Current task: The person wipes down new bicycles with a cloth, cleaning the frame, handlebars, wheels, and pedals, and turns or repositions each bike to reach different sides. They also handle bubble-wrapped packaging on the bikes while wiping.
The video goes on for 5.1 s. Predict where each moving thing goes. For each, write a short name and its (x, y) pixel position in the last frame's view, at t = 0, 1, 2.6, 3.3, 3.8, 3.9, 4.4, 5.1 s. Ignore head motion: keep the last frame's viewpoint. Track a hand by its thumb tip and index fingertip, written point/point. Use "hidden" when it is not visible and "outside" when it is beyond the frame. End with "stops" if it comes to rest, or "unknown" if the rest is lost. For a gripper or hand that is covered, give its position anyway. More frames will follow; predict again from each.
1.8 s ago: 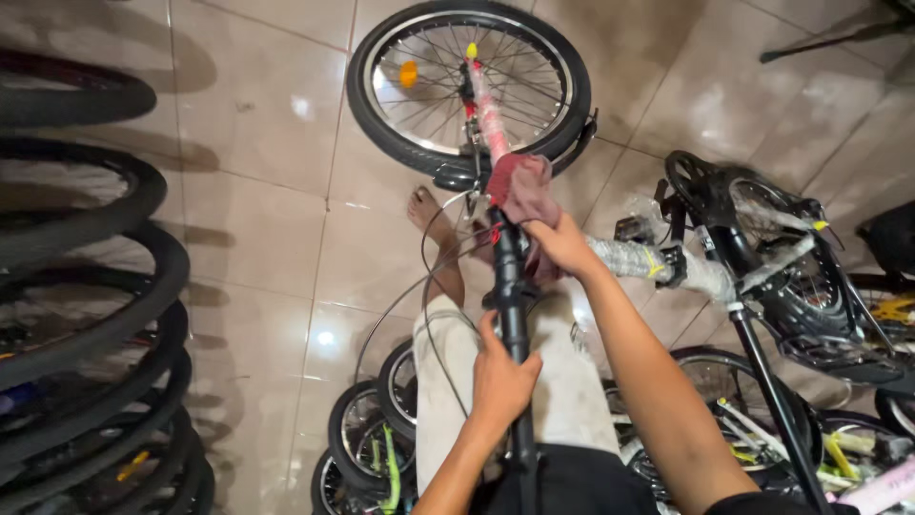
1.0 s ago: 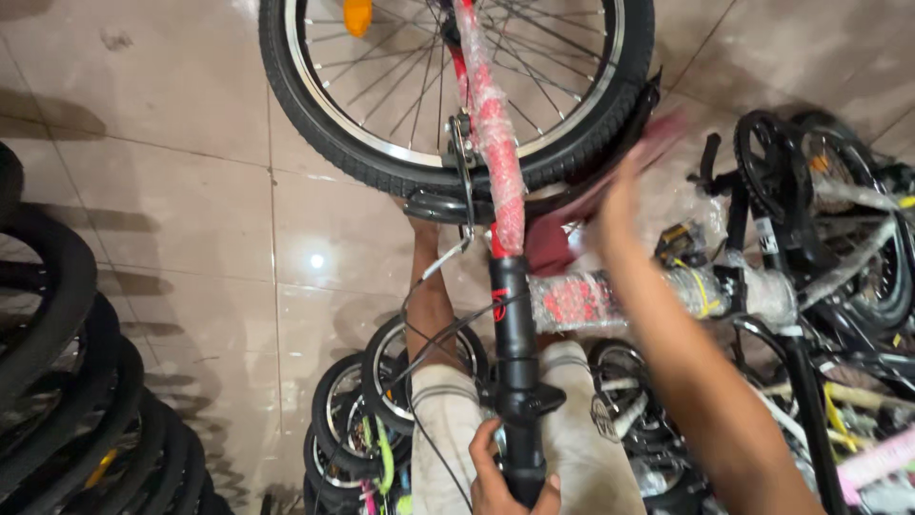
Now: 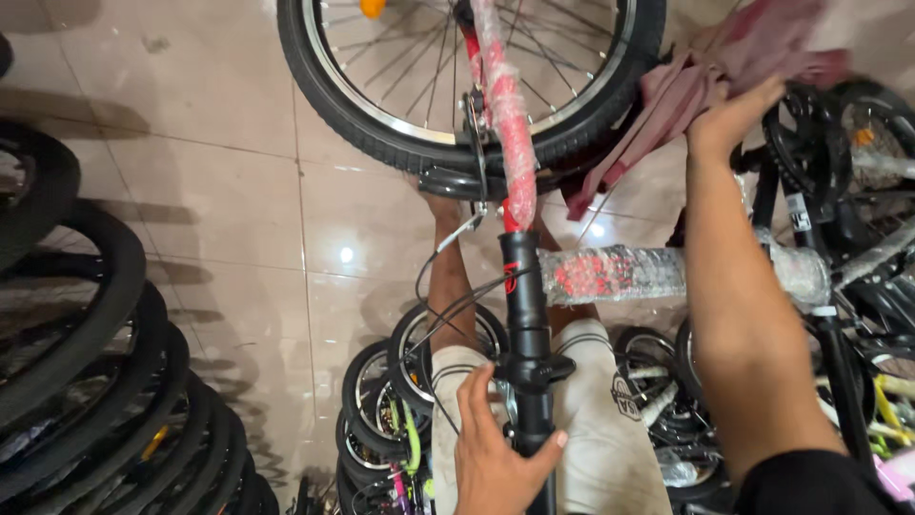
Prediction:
black and red folding bicycle: (672, 272) (678, 275) (671, 272) (700, 268) (700, 268) (700, 268) (684, 275) (676, 265)
maroon cloth: (708, 79) (665, 28) (520, 118) (532, 112) outside outside (707, 31) outside
left hand: (559, 435)/(487, 367) (555, 422)/(493, 348) (506, 219)/(490, 187) (511, 218)/(511, 207) (424, 134)/(401, 115) (443, 160)/(425, 143) (378, 66)/(370, 77) (363, 18)/(380, 44)
right hand: (726, 26)/(781, 20) (651, 33)/outside (533, 64)/(501, 33) (494, 57)/(481, 34) outside outside (673, 62)/(705, 5) (624, 59)/(617, 25)

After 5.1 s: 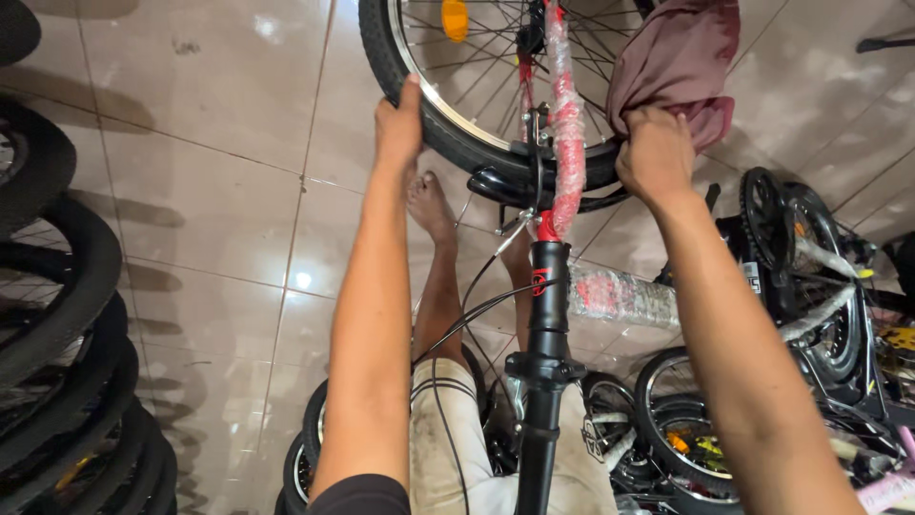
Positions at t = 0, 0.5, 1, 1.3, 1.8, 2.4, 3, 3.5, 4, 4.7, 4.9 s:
black and red folding bicycle: (665, 306) (656, 306) (651, 306) (651, 303) (646, 306) (640, 306) (629, 309) (625, 312) (682, 313) stops
maroon cloth: (675, 69) (647, 54) (643, 49) (637, 58) (645, 54) (654, 61) (661, 49) (664, 53) (794, 108) (626, 83) (626, 83)
left hand: (420, 72)/(423, 94) (378, 37)/(393, 62) (410, 82)/(417, 104) (424, 106)/(407, 115) (401, 82)/(382, 91) (358, 53)/(374, 76) (432, 136)/(421, 133) (439, 153)/(422, 149) (333, 53)/(331, 70) (339, 56)/(365, 85) (354, 73)/(373, 92)
right hand: (628, 138)/(624, 111) (613, 147)/(602, 123) (608, 147)/(596, 123) (606, 147)/(596, 123) (605, 158)/(592, 132) (603, 157)/(590, 134) (594, 163)/(581, 143) (581, 166)/(570, 149) (760, 160)/(747, 145) (648, 135)/(628, 110) (664, 134)/(637, 107)

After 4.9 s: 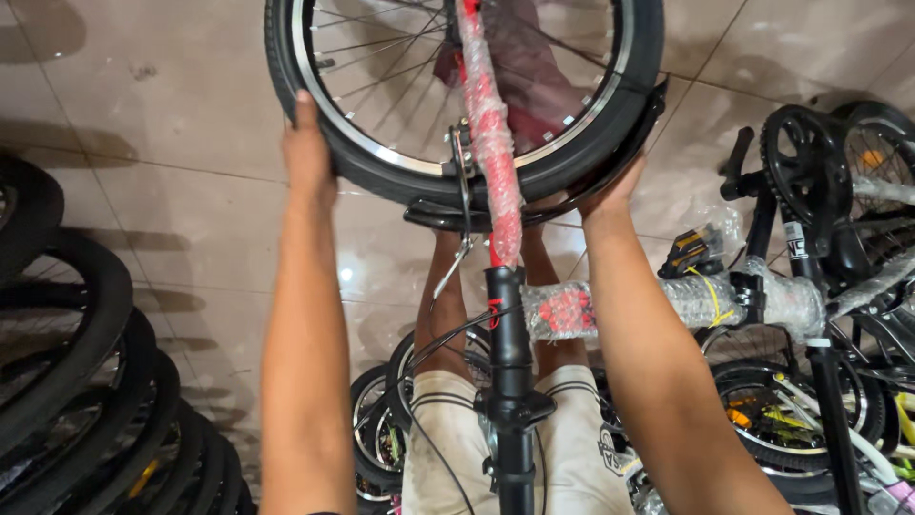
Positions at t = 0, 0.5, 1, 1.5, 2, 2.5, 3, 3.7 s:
black and red folding bicycle: (683, 302) (686, 309) (697, 314) (689, 314) (692, 316) (693, 314) (658, 271) (650, 197)
maroon cloth: (518, 79) (518, 79) (518, 79) (518, 79) (518, 79) (518, 79) (623, 227) (868, 466)
left hand: (301, 88)/(331, 101) (308, 106)/(345, 116) (336, 129)/(367, 128) (359, 151)/(389, 162) (403, 161)/(411, 155) (415, 190)/(420, 184) (403, 354)/(365, 313) outside/(470, 501)
right hand: (643, 102)/(609, 76) (648, 111)/(612, 101) (657, 117)/(622, 96) (659, 122)/(618, 101) (663, 118)/(623, 96) (652, 115)/(621, 91) (639, 222)/(654, 221) (779, 399)/(782, 426)

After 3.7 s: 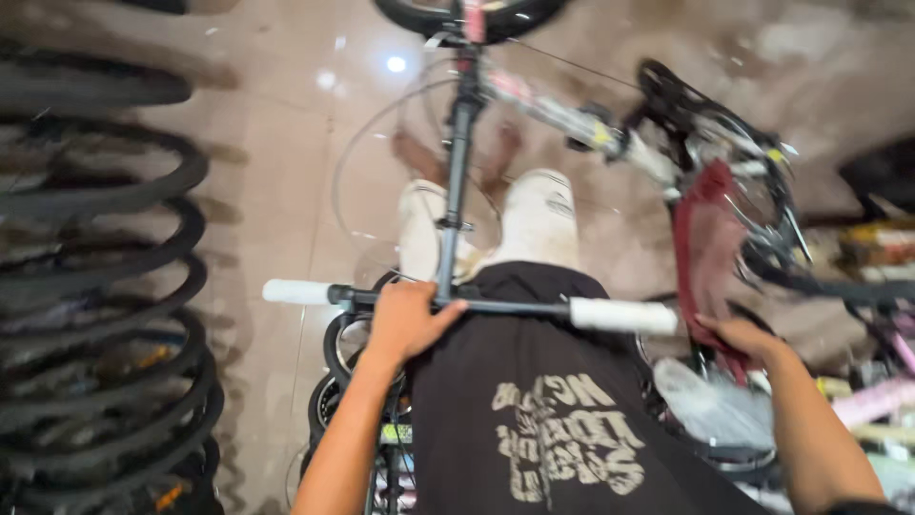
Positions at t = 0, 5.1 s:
black and red folding bicycle: (586, 132) (443, 182)
maroon cloth: (711, 257) (699, 186)
left hand: (463, 306)/(430, 304) (215, 286)/(192, 319)
right hand: (695, 313)/(700, 339) (805, 134)/(838, 119)

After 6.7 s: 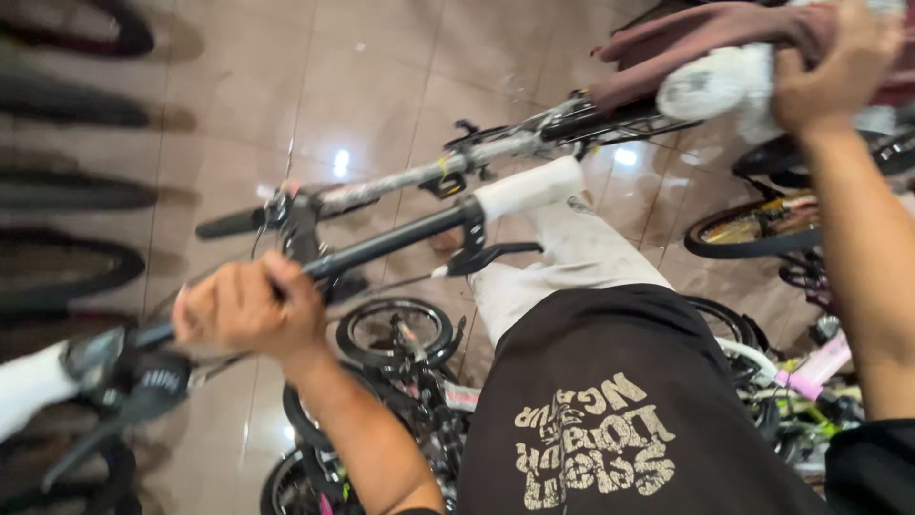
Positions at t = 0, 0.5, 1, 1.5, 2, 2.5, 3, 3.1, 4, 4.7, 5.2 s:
black and red folding bicycle: (450, 166) (454, 165) (445, 174) (433, 171) (433, 164) (406, 218) (394, 228) (394, 228) (291, 338) (173, 405) (125, 453)
maroon cloth: (708, 40) (711, 48) (708, 70) (674, 37) (640, 28) (644, 29) (598, 62) (599, 62) (508, 132) (229, 112) (157, 122)
left hand: (266, 257)/(276, 271) (297, 249)/(298, 269) (252, 259)/(252, 279) (238, 218)/(237, 241) (239, 208)/(232, 217) (238, 265)/(246, 290) (239, 299)/(240, 318) (233, 306)/(233, 326) (189, 501)/(195, 512) outside outside
right hand: (802, 60)/(816, 32) (789, 66)/(807, 49) (753, 88)/(774, 64) (732, 64)/(750, 58) (729, 48)/(750, 40) (625, 12)/(635, 1) (577, 62)/(581, 53) (580, 52)/(585, 42) (454, 133)/(458, 118) (197, 141)/(198, 123) (112, 152)/(113, 130)

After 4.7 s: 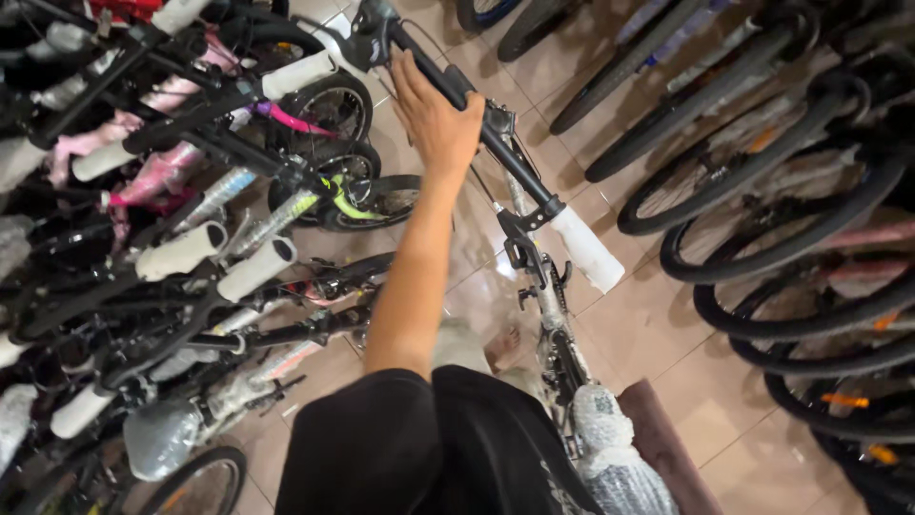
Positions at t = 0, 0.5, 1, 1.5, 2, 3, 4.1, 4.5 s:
black and red folding bicycle: (536, 250) (523, 170) (473, 83) outside outside outside outside outside
maroon cloth: (669, 443) (696, 408) (661, 201) (532, 35) (495, 45) (484, 95) (512, 79) (563, 55)
left hand: (467, 91)/(415, 59) (476, 8)/(446, 2) unknown
right hand: (667, 409)/(672, 410) (698, 365)/(704, 368) (684, 226)/(692, 227) (534, 52)/(548, 51) (472, 55)/(492, 45) (464, 66)/(459, 55) (500, 95)/(505, 80) (529, 103)/(547, 76)

